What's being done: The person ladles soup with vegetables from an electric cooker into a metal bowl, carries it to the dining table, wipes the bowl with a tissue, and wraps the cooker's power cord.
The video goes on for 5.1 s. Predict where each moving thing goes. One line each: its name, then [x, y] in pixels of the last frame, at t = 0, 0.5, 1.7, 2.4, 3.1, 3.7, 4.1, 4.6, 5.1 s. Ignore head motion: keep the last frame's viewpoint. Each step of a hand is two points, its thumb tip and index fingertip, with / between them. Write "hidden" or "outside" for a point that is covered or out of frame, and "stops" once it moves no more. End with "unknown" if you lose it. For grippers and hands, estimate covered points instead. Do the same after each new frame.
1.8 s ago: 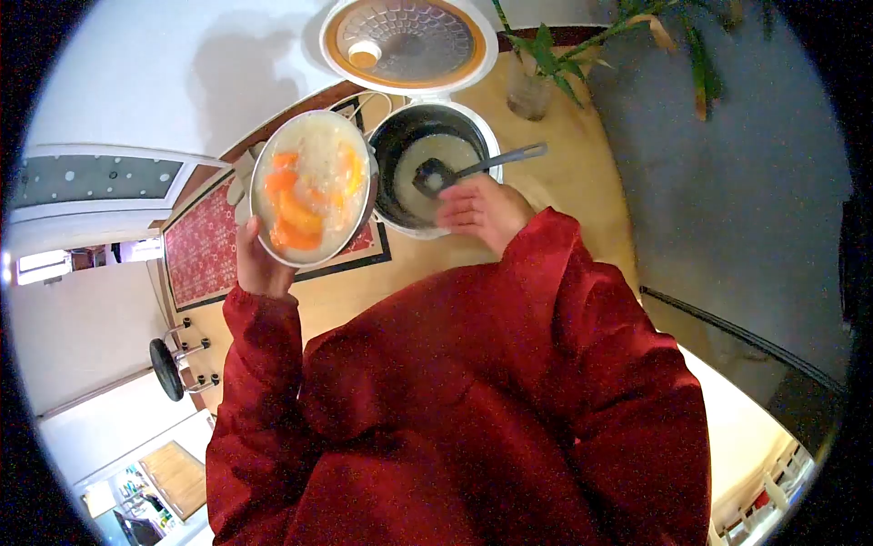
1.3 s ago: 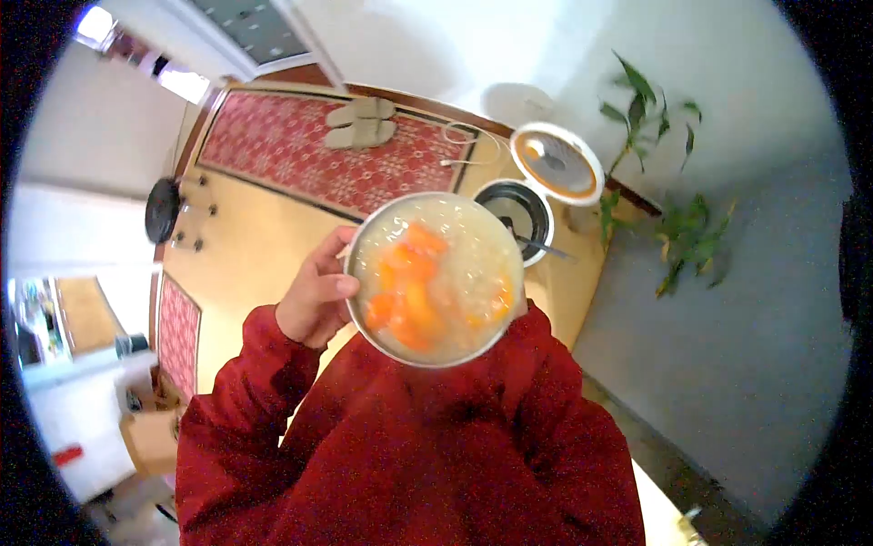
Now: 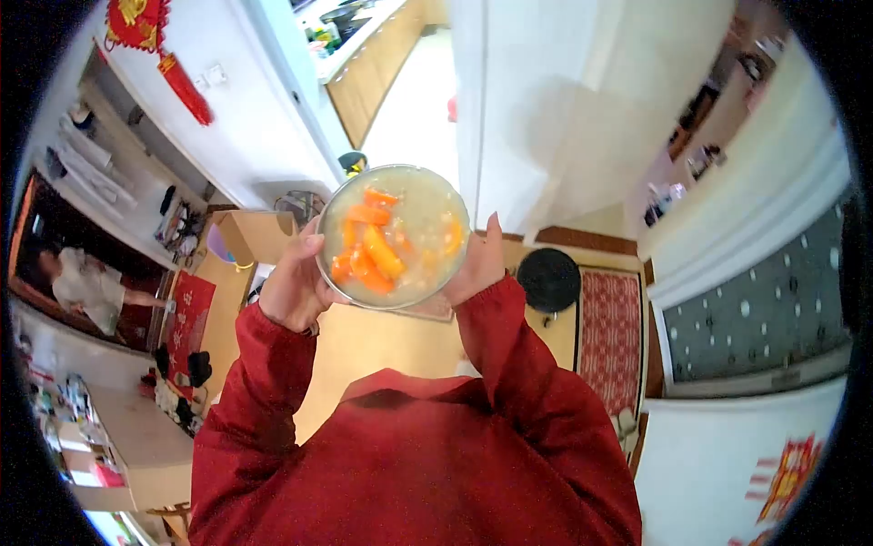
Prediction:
metal bowl of vegetable soup: [393, 236] [321, 57] [311, 53] [303, 52] [301, 53] [301, 53] [297, 60] [288, 76] [290, 73]
left hand: [319, 231]/[345, 210] [292, 63]/[303, 65] [305, 57]/[301, 64] [303, 55]/[297, 65] [301, 53]/[296, 65] [298, 57]/[295, 69] [292, 54]/[290, 64] [284, 67]/[277, 80] [280, 64]/[279, 76]
right hand: [496, 212]/[427, 203] [394, 60]/[366, 70] [359, 49]/[355, 55] [323, 46]/[312, 41] [321, 49]/[309, 43] [322, 44]/[309, 41] [321, 40]/[309, 36] [323, 36]/[309, 32] [321, 41]/[312, 48]

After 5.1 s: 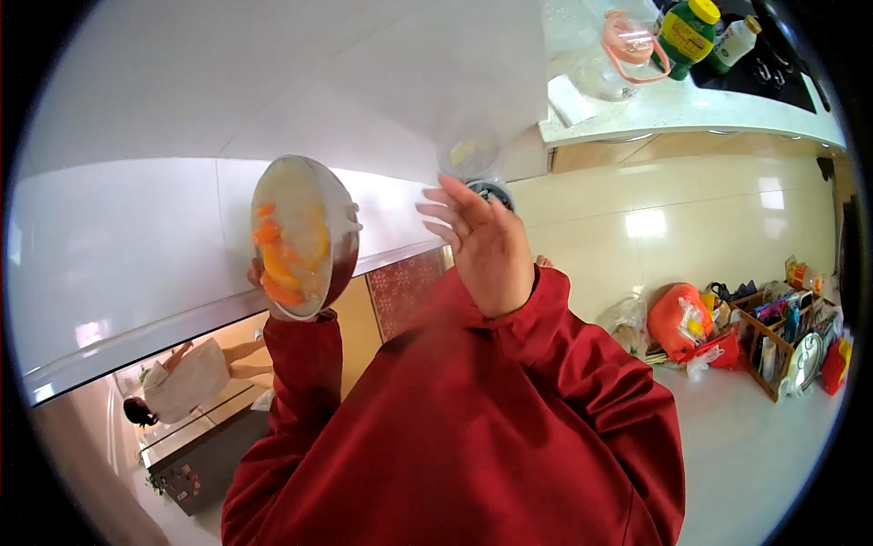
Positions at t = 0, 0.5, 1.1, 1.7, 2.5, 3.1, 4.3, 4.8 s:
metal bowl of vegetable soup: [304, 236] [495, 163] hidden hidden hidden hidden hidden hidden
left hand: [248, 257]/[277, 221] [413, 160]/[458, 121] unknown
right hand: [495, 200]/[443, 180] [698, 180]/[627, 131] unknown

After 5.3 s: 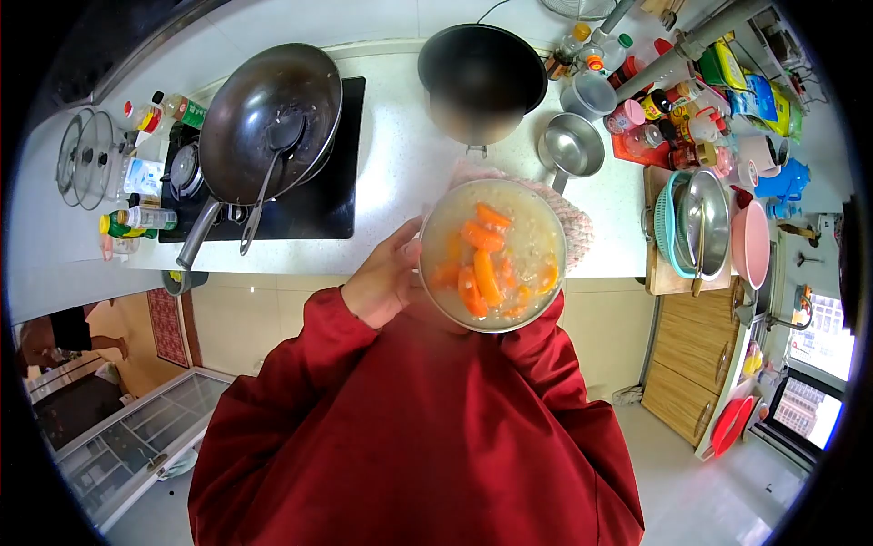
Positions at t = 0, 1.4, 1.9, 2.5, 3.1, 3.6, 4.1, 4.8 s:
metal bowl of vegetable soup: [492, 255] [495, 257] [489, 262] [481, 264] [456, 238] [406, 194] [430, 219] [463, 268]
pale pink dishcloth: [573, 228] [572, 229] [572, 226] [576, 225] [592, 232] [555, 225] [520, 222] [445, 174]
left hand: [412, 239]/[440, 219] [428, 297]/[463, 243] [417, 287]/[452, 239] [408, 283]/[437, 233] [378, 259]/[411, 213] [322, 216]/[363, 177] [343, 236]/[384, 191] [379, 276]/[413, 209]
right hand: [499, 219]/[491, 205] [503, 222]/[491, 203] [522, 226]/[511, 205] [572, 226]/[565, 201] [587, 224]/[585, 199] [542, 218]/[544, 211] [525, 208]/[493, 187] [521, 155]/[451, 164]

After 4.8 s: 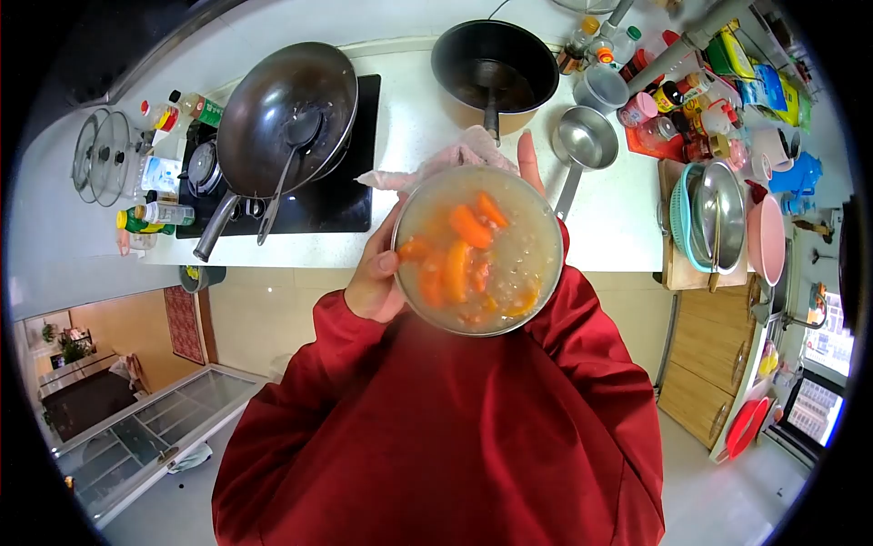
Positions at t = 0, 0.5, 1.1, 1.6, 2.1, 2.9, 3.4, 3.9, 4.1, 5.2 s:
metal bowl of vegetable soup: [477, 251] [483, 249] [486, 237] [493, 226] [497, 210] [465, 174] [483, 195] [521, 232] [526, 241] [514, 257]
pale pink dishcloth: [457, 154] [496, 145] [550, 156] [579, 179] [590, 200] [585, 262] [566, 250] [486, 134] [471, 143] [456, 160]
left hand: [394, 255]/[428, 196] [399, 255]/[434, 195] [401, 242]/[438, 190] [405, 229]/[444, 200] [411, 218]/[448, 189] [377, 195]/[422, 171] [396, 210]/[434, 174] [441, 251]/[472, 193] [450, 257]/[474, 191] [426, 278]/[449, 200]
right hand: [532, 139]/[463, 146] [563, 138]/[467, 139] [597, 164]/[527, 139] [613, 191]/[555, 154] [621, 209]/[578, 165] [631, 249]/[609, 230] [584, 214]/[562, 211] [561, 177]/[511, 164] [556, 174]/[500, 164] [510, 135]/[439, 145]

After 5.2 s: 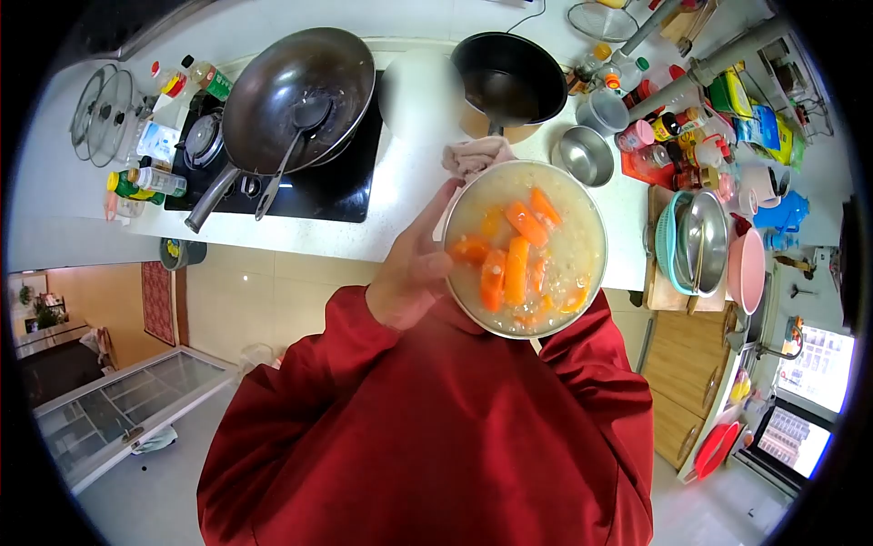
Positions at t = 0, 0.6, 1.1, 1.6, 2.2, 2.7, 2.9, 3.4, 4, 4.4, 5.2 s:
metal bowl of vegetable soup: [525, 250] [517, 253] [522, 259] [524, 260] [521, 249] [518, 241] [519, 237] [553, 227] [554, 208] [490, 180] [209, 267]
pale pink dishcloth: [476, 156] [487, 162] [509, 159] [539, 155] [571, 156] [588, 172] [596, 182] [637, 211] [597, 282] [619, 243] [563, 231]
left hand: [449, 257]/[462, 194] [445, 257]/[469, 194] [452, 263]/[454, 199] [454, 263]/[461, 216] [451, 248]/[481, 224] [446, 242]/[479, 216] [447, 239]/[481, 214] [481, 226]/[513, 211] [483, 212]/[509, 194] [403, 191]/[448, 164] [153, 319]/[187, 269]
right hand: [529, 140]/[462, 139] [511, 151]/[450, 166] [522, 163]/[485, 166] [551, 149]/[528, 162] [582, 155]/[561, 163] [592, 178]/[572, 171] [598, 187]/[576, 172] [643, 212]/[628, 196] [644, 259]/[637, 243] [651, 247]/[639, 221] [283, 266]/[248, 224]

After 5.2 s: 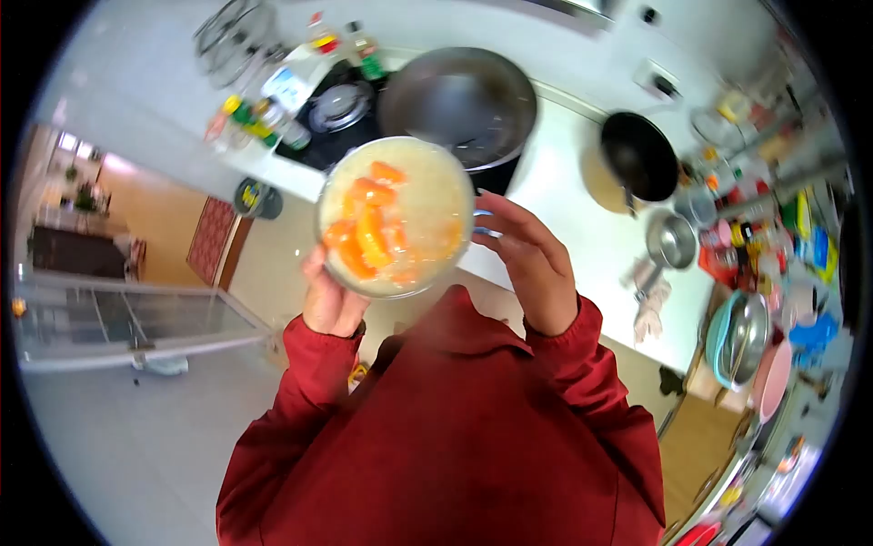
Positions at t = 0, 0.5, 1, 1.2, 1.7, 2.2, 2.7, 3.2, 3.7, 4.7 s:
metal bowl of vegetable soup: [396, 217] [196, 283] [138, 291] [122, 278] [105, 250] [98, 213] [85, 187] [77, 179] [75, 167] [88, 127]
left hand: [307, 239]/[357, 210] [168, 316]/[195, 286] [126, 318]/[143, 298] [113, 306]/[127, 285] [97, 272]/[109, 257] [91, 231]/[100, 222] [77, 201]/[86, 196] [70, 189]/[77, 185] [70, 175]/[76, 172] [83, 133]/[88, 130]
right hand: [507, 244]/[486, 196] [215, 250]/[219, 247] [136, 266]/[139, 272] [120, 253]/[123, 259] [102, 230]/[108, 233] [97, 197]/[100, 199] [87, 172]/[90, 177] [78, 167]/[81, 172] [77, 156]/[79, 161] [91, 121]/[93, 123]

